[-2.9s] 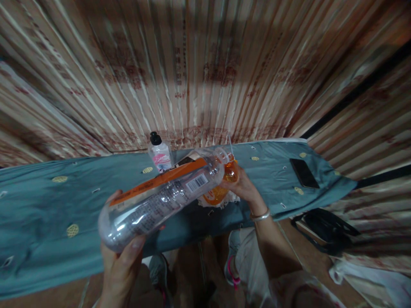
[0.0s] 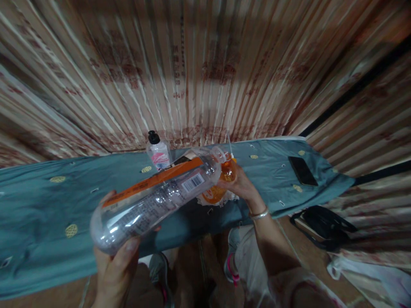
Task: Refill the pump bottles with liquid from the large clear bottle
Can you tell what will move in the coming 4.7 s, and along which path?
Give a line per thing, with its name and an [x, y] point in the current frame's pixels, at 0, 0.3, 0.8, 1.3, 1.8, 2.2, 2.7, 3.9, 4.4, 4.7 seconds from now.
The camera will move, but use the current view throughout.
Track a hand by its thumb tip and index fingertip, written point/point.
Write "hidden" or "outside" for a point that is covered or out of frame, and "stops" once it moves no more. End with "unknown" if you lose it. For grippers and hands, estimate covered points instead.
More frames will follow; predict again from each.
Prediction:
left hand: [141, 231]/[121, 196] [139, 232]/[121, 199] [143, 230]/[123, 197] [142, 231]/[119, 194] [142, 231]/[114, 193] [142, 232]/[110, 193] [144, 230]/[116, 194] [138, 229]/[127, 196] [140, 230]/[128, 196] [142, 228]/[135, 199]
right hand: [210, 184]/[212, 160] [209, 184]/[212, 160] [209, 184]/[212, 160] [210, 183]/[212, 159] [209, 183]/[212, 160] [210, 183]/[212, 160] [210, 183]/[212, 161] [205, 185]/[215, 153] [206, 181]/[215, 156] [204, 182]/[219, 153]

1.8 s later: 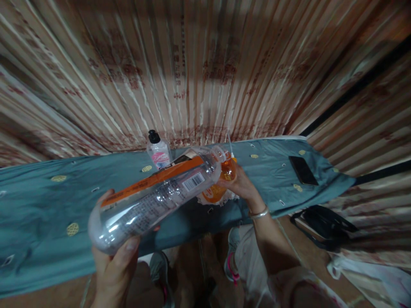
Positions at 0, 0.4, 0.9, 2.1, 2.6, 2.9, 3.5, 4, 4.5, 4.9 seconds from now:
large clear bottle with orange label: [157, 198] [157, 199] [157, 198] [157, 196] [162, 194] [162, 194] [170, 188] [180, 185] [174, 188] [169, 191]
orange pump bottle: [220, 180] [220, 180] [220, 180] [218, 178] [218, 180] [219, 179] [220, 176] [228, 170] [227, 171] [225, 172]
left hand: [142, 230]/[114, 192] [142, 231]/[110, 192] [144, 229]/[116, 193] [138, 228]/[127, 195] [140, 229]/[129, 196] [142, 227]/[135, 199] [155, 220]/[140, 188] [165, 215]/[153, 189] [160, 219]/[147, 191] [157, 222]/[141, 192]
right hand: [209, 183]/[212, 159] [209, 183]/[212, 160] [210, 182]/[212, 160] [205, 185]/[215, 153] [206, 180]/[215, 155] [204, 181]/[219, 152] [211, 172]/[225, 149] [221, 168]/[234, 146] [216, 170]/[230, 149] [215, 171]/[229, 150]

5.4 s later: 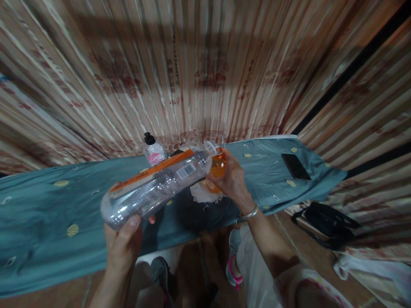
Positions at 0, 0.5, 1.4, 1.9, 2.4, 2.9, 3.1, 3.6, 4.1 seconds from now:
left hand: [144, 211]/[127, 181] [137, 216]/[117, 185] [134, 218]/[109, 183] [136, 218]/[112, 183] stops

